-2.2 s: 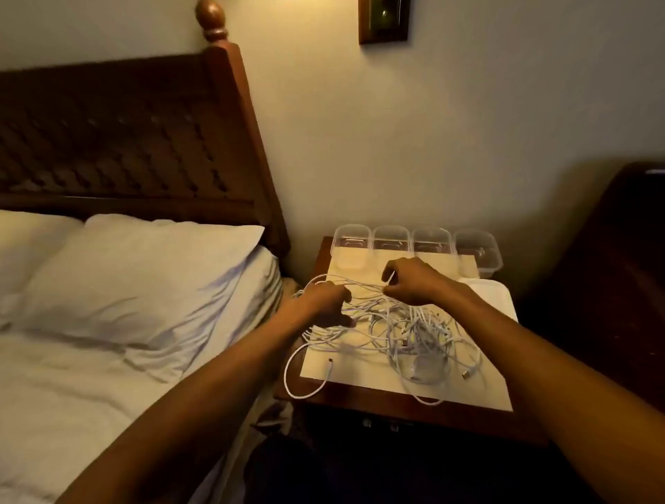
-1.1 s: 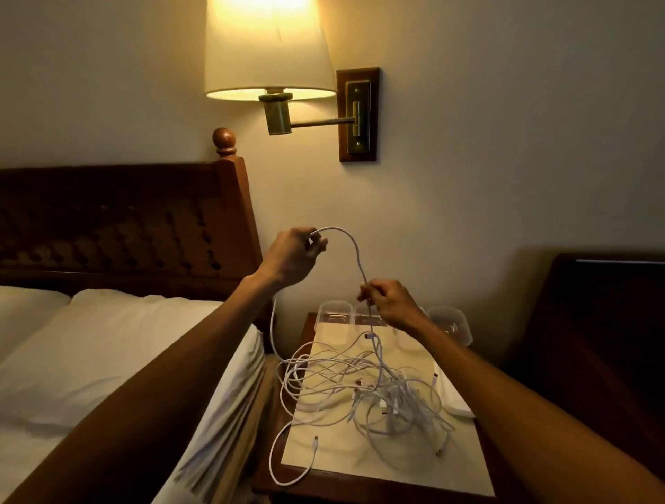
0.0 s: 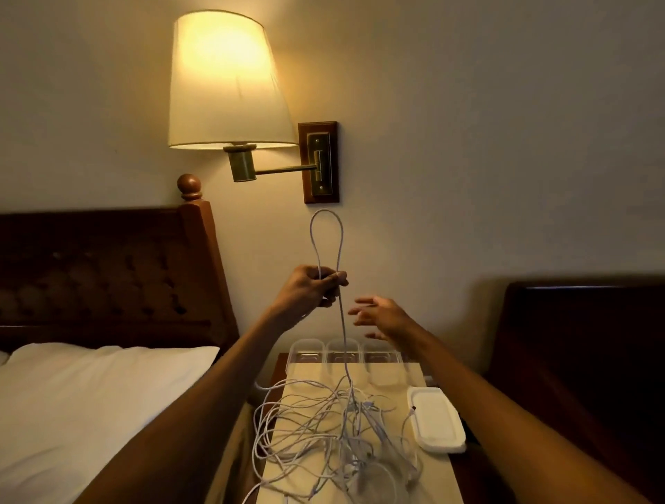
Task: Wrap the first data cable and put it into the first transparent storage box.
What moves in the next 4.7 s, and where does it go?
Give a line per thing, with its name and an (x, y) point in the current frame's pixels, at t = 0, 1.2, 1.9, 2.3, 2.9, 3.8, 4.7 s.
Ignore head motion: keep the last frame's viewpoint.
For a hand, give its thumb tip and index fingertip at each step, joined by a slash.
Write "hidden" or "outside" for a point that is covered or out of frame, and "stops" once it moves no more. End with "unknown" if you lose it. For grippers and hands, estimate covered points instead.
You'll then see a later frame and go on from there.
white USB data cable: (326, 211) (245, 232) (331, 227) (323, 265) (341, 261) (350, 218) (351, 201)
left hand: (343, 274)/(347, 285) (260, 253)/(273, 258) (311, 272)/(308, 282) (320, 302)/(312, 294) (289, 303)/(288, 312) (318, 217)/(326, 217) (285, 247)/(290, 245)
right hand: (359, 306)/(352, 303) (359, 388)/(352, 374) (359, 251)/(351, 267) (335, 276)/(330, 244) (427, 201)/(421, 221) (362, 208)/(375, 192) (433, 221)/(440, 230)

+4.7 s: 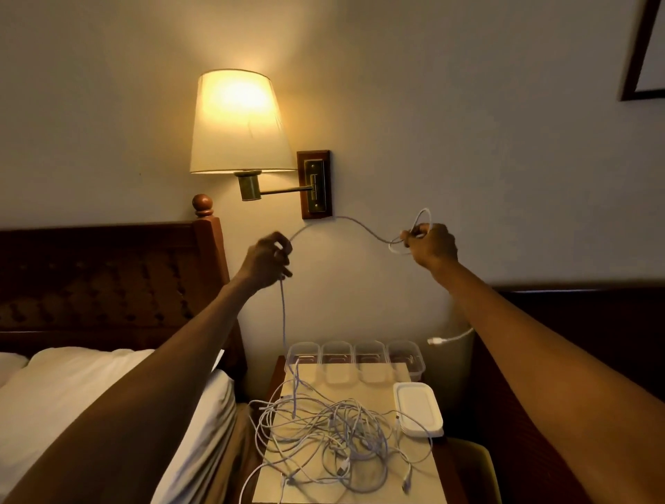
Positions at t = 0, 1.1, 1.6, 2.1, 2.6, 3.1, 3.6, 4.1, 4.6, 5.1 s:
white USB data cable: (338, 217) (333, 285) (342, 257) (329, 226) (358, 266) (350, 272) (346, 223) (373, 264) (371, 236) (378, 226)
left hand: (285, 254)/(289, 252) (281, 273)/(275, 256) (359, 228)/(354, 200) (303, 233)/(305, 222) (354, 241)/(364, 232) (357, 238)/(359, 233) (321, 245)/(332, 247) (372, 269)/(378, 267) (375, 240)/(376, 241) (375, 215)/(374, 211)
right hand: (402, 233)/(409, 240) (414, 230)/(411, 240) (376, 206)/(373, 218) (377, 227)/(379, 247) (381, 207)/(381, 228) (382, 207)/(378, 225) (377, 215)/(387, 225) (403, 221)/(394, 217) (378, 234)/(369, 240) (365, 248)/(346, 267)

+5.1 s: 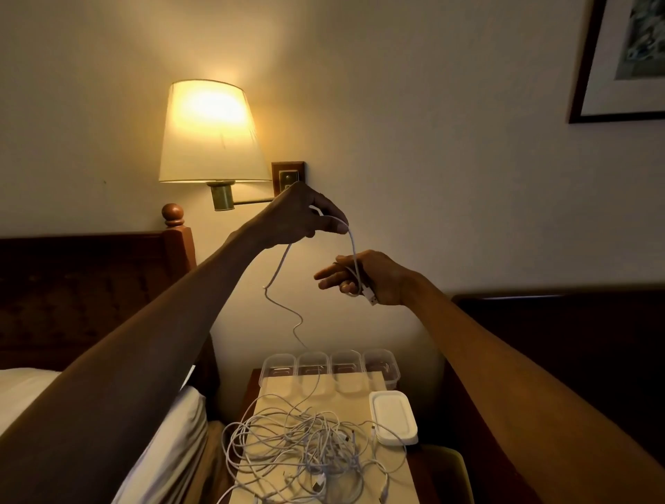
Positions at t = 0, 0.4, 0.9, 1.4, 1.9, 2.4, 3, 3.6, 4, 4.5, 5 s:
white USB data cable: (350, 237) (350, 243) (346, 249) (362, 266) (351, 249) (350, 245) (383, 225) (358, 252) (353, 240) (363, 225) (347, 268)
left hand: (347, 226)/(346, 222) (331, 224)/(333, 219) (319, 258)/(329, 263) (346, 284)/(357, 283) (334, 227)/(327, 222) (328, 235)/(332, 244) (356, 273)/(368, 280) (339, 216)/(332, 209) (322, 228)/(325, 231) (340, 267)/(352, 273) (335, 240)/(328, 237)
right hand: (338, 258)/(319, 277) (352, 247)/(323, 257) (358, 220)/(332, 232) (363, 220)/(356, 229) (348, 235)/(329, 262) (351, 217)/(343, 228) (392, 182)/(368, 188) (349, 232)/(324, 258) (356, 212)/(326, 227) (362, 195)/(351, 206) (334, 243)/(317, 275)

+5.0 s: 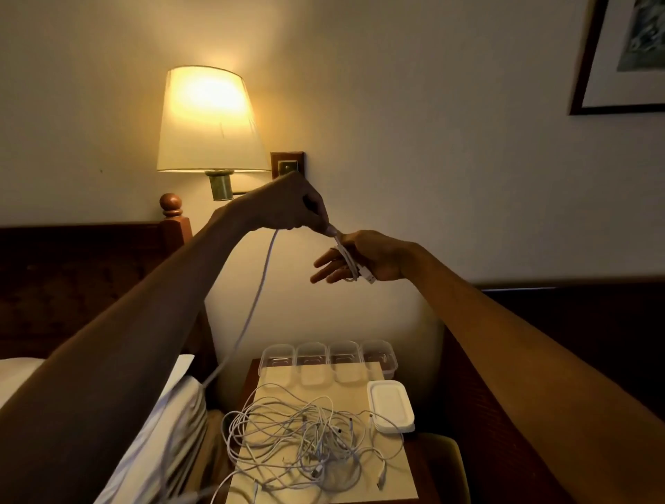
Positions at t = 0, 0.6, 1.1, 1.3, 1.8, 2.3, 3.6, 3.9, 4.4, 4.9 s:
white USB data cable: (347, 258) (341, 262) (367, 218) (365, 220) (356, 262) (353, 251) (377, 224) (370, 225) (372, 239) (355, 262)
left hand: (335, 229)/(329, 227) (328, 216)/(325, 215) (322, 256)/(331, 268) (334, 263)/(347, 274) (337, 231)/(333, 230) (334, 237)/(339, 247) (306, 253)/(316, 260) (338, 277)/(346, 282) (342, 273)/(345, 274) (339, 245)/(339, 250)
right hand: (334, 233)/(317, 265) (342, 211)/(317, 262) (368, 190)/(342, 199) (366, 191)/(352, 203) (348, 235)/(328, 264) (355, 211)/(366, 242) (391, 191)/(382, 208) (369, 196)/(350, 210) (371, 211)/(351, 223) (350, 234)/(337, 253)

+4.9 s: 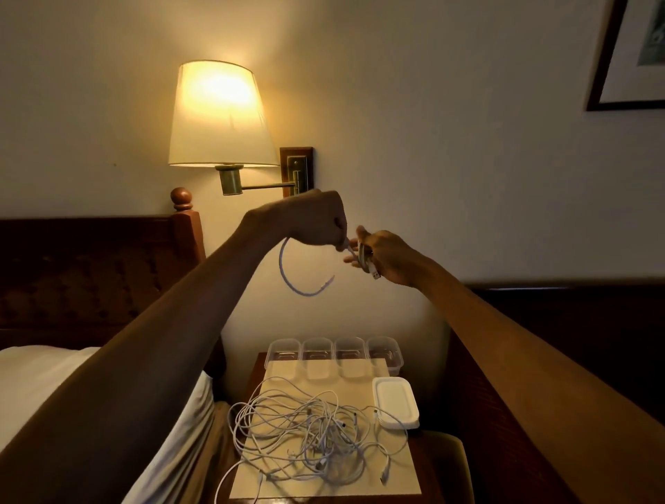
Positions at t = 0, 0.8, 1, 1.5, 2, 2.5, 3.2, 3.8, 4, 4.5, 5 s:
white USB data cable: (363, 257) (357, 237) (370, 224) (374, 226) (382, 237) (375, 243) (365, 224) (389, 229) (382, 238) (363, 240) (361, 237)
left hand: (347, 239)/(347, 245) (311, 240)/(320, 241) (312, 261)/(323, 263) (338, 220)/(347, 231) (346, 231)/(355, 240) (356, 234)/(366, 240) (376, 250)/(369, 232) (306, 240)/(312, 235) (277, 229)/(286, 225) (335, 246)/(340, 240) (350, 247)/(357, 248)
right hand: (358, 229)/(345, 248) (368, 206)/(377, 225) (383, 197)/(386, 215) (380, 205)/(395, 221) (384, 214)/(402, 229) (380, 218)/(402, 238) (380, 207)/(395, 227) (404, 207)/(414, 222) (391, 212)/(404, 229) (364, 209)/(376, 231) (363, 211)/(373, 228)

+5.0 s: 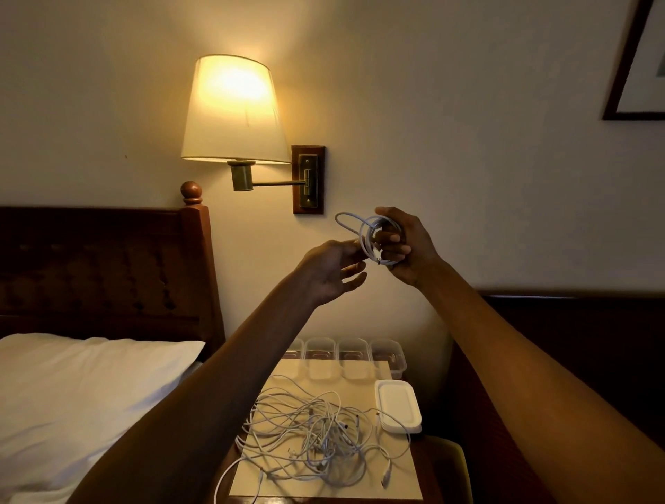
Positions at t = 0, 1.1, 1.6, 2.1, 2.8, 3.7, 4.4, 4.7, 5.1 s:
white USB data cable: (375, 238) (387, 238) (372, 247) (371, 234) (376, 241) (364, 238) (371, 239) (375, 242) (352, 246)
left hand: (363, 248)/(370, 249) (302, 244)/(318, 237) (304, 247)/(313, 243) (352, 250)/(356, 242) (359, 249)/(361, 243) (369, 256)/(366, 253) (362, 266)/(368, 269) (355, 284)/(363, 282) (358, 275)/(352, 261)
right hand: (378, 212)/(388, 229) (392, 206)/(389, 223) (371, 216)/(369, 236) (380, 207)/(373, 221) (384, 215)/(375, 230) (386, 215)/(370, 230) (383, 208)/(370, 236) (391, 209)/(383, 240) (369, 217)/(354, 232)

